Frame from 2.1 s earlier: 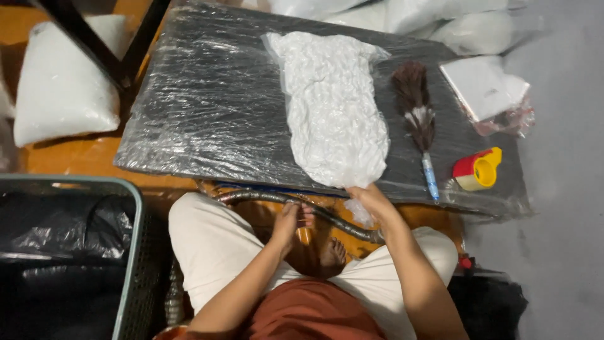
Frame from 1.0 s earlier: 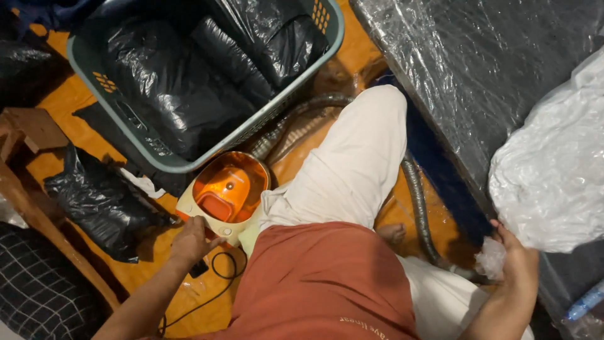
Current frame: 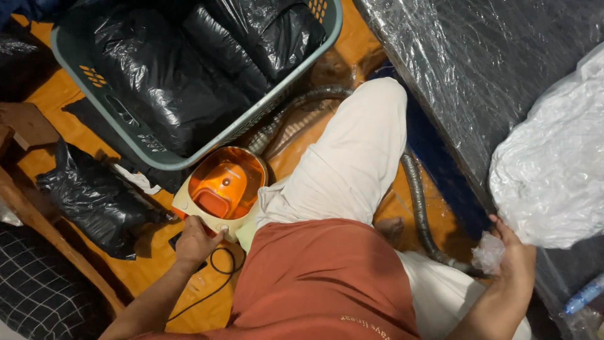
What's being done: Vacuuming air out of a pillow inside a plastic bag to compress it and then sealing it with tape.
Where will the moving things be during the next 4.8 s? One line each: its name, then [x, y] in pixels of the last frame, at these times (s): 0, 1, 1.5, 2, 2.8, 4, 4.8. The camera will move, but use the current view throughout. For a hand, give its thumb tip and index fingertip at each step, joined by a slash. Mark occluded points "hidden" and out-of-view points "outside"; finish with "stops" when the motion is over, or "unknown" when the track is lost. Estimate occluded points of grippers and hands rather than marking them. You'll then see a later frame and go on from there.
white pillow in clear plastic bag: [559, 165] outside outside outside outside stops
left hand: [224, 230]/[199, 225] [533, 141]/[494, 132] [596, 138]/[549, 125] outside [579, 147]/[528, 126] [536, 242]/[587, 236] [530, 170]/[497, 151]
right hand: [501, 224]/[501, 216] [496, 224]/[504, 227] [498, 223]/[501, 222] [498, 205]/[490, 203] [489, 207]/[482, 220] [486, 219]/[481, 221] [492, 225]/[488, 232]

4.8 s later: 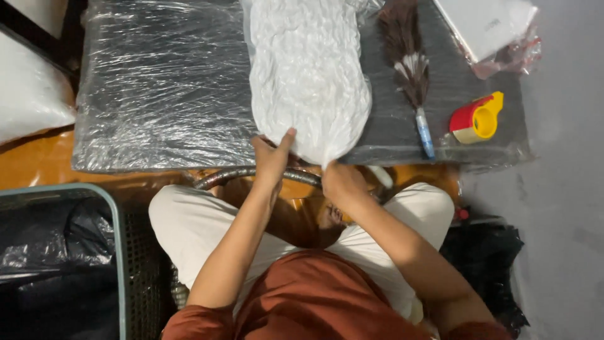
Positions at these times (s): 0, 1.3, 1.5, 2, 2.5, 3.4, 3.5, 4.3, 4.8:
white pillow in clear plastic bag: [308, 68] [310, 53] [315, 50] [320, 51] [319, 55] [301, 54] [298, 63] [300, 74] [298, 78]
strip of clear tape: hidden outside outside outside outside outside [519, 225] [325, 170] [316, 171]
left hand: [291, 131]/[272, 137] [327, 172]/[320, 167] [327, 173]/[319, 167] [323, 167]/[315, 164] [318, 170]/[318, 169] [313, 171]/[318, 170] [313, 169]/[316, 168] [300, 163]/[312, 163] [306, 163]/[314, 167]
right hand: [325, 175]/[334, 177] [327, 184]/[331, 170] [329, 187]/[332, 175] [340, 190]/[338, 174] outside outside [529, 200]/[528, 197] [319, 169]/[325, 172] [321, 169]/[326, 170]

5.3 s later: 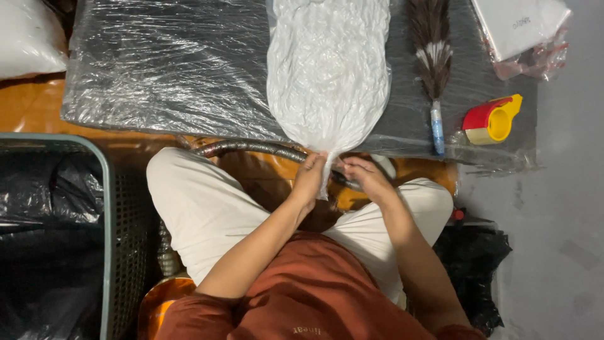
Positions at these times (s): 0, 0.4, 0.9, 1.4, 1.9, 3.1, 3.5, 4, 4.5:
white pillow in clear plastic bag: [328, 61] [329, 59] [322, 58] [323, 57] [327, 47] [330, 65] [326, 68] stops
strip of clear tape: [337, 165] [329, 160] [309, 160] [315, 157] hidden [348, 168] [350, 171] [345, 170] [331, 164]
left hand: [323, 153]/[328, 160] [318, 151]/[318, 165] [312, 151]/[315, 161] [315, 153]/[317, 160] [325, 159]/[320, 154] [338, 164]/[332, 164] [335, 162]/[330, 163] [330, 160]/[327, 163] [318, 156]/[322, 165]
right hand: [347, 168]/[342, 162] [323, 161]/[323, 159] [323, 168]/[321, 172] [319, 167]/[325, 154] [290, 166]/[292, 161] [365, 172]/[367, 152] [383, 172]/[375, 159] [361, 171]/[359, 171] [326, 163]/[323, 163]

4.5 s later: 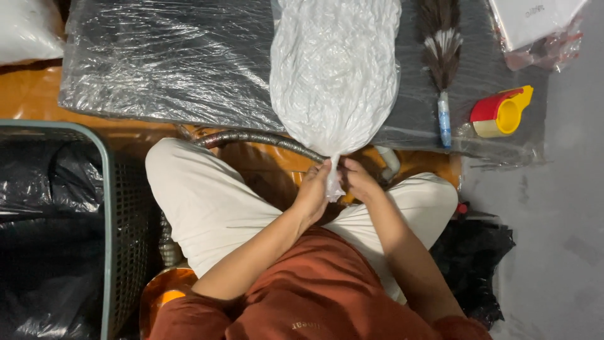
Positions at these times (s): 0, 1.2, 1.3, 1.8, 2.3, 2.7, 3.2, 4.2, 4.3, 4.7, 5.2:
white pillow in clear plastic bag: [335, 64] [332, 61] [333, 61] [334, 66] [334, 67] [336, 65] [335, 65] [337, 52] [337, 53] [334, 58] [335, 62]
strip of clear tape: [339, 166] hidden hidden [350, 168] stops
left hand: [326, 159]/[330, 168] [331, 173]/[333, 168] [333, 176]/[330, 161] [340, 170]/[339, 163] [344, 167]/[339, 161] [344, 170]/[339, 162] stops
right hand: [333, 165]/[329, 164] [306, 178]/[328, 163] [325, 175]/[334, 165] [362, 171]/[362, 160] [358, 164]/[361, 166] [361, 156]/[361, 162] [359, 178]/[361, 161] [359, 170]/[359, 163] [361, 168]/[359, 162] [362, 160]/[367, 156] [361, 164]/[353, 160]

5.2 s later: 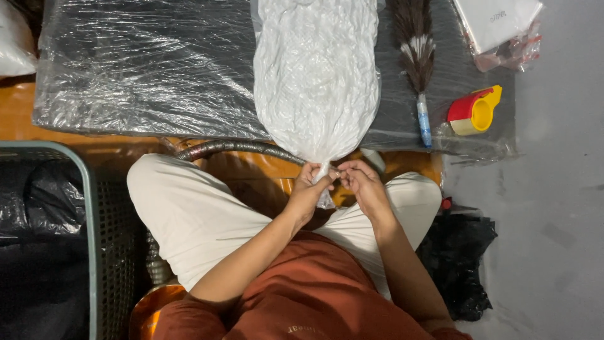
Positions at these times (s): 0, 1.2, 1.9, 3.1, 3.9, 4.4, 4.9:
white pillow in clear plastic bag: [317, 72] [319, 50] [322, 52] [329, 67] [344, 96] [356, 80] [353, 69]
left hand: [336, 176]/[327, 166] [334, 174]/[326, 165] [332, 170]/[331, 169] [332, 172]/[330, 180] [352, 187]/[340, 197] [367, 176]/[345, 159] [340, 170]/[358, 138]
right hand: [349, 169]/[341, 166] [348, 173]/[340, 170] [344, 168]/[346, 177] [339, 178]/[338, 174] [347, 190]/[356, 183] [361, 169]/[360, 172] [362, 162]/[363, 167]

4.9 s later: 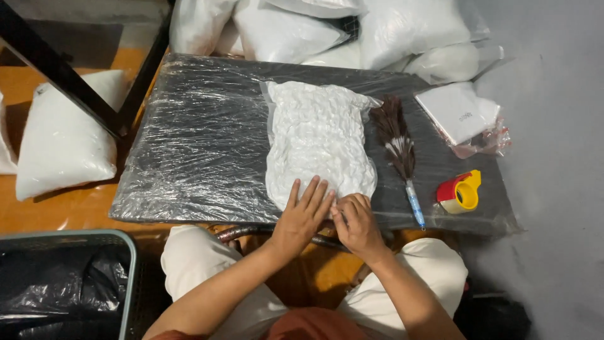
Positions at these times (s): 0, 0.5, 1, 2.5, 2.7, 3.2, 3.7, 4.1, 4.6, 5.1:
white pillow in clear plastic bag: [319, 142] [318, 135] [315, 136] [315, 125] [314, 145] [312, 151] [316, 149] [311, 143] [312, 141] [363, 125]
left hand: [323, 221]/[332, 192] [318, 196]/[320, 186] [326, 194]/[318, 164] [304, 176]/[312, 158] [310, 207]/[316, 163] [311, 217]/[312, 184] [317, 209]/[313, 177] [313, 211]/[320, 163] [281, 131]/[259, 139] [351, 117]/[337, 90]
right hand: [333, 208]/[334, 213] [320, 212]/[323, 186] [322, 198]/[324, 170] [316, 178]/[321, 166] [320, 183]/[324, 173] [320, 194]/[331, 166] [321, 214]/[320, 172] [321, 203]/[323, 165] [336, 204]/[342, 164] [371, 199]/[396, 163]

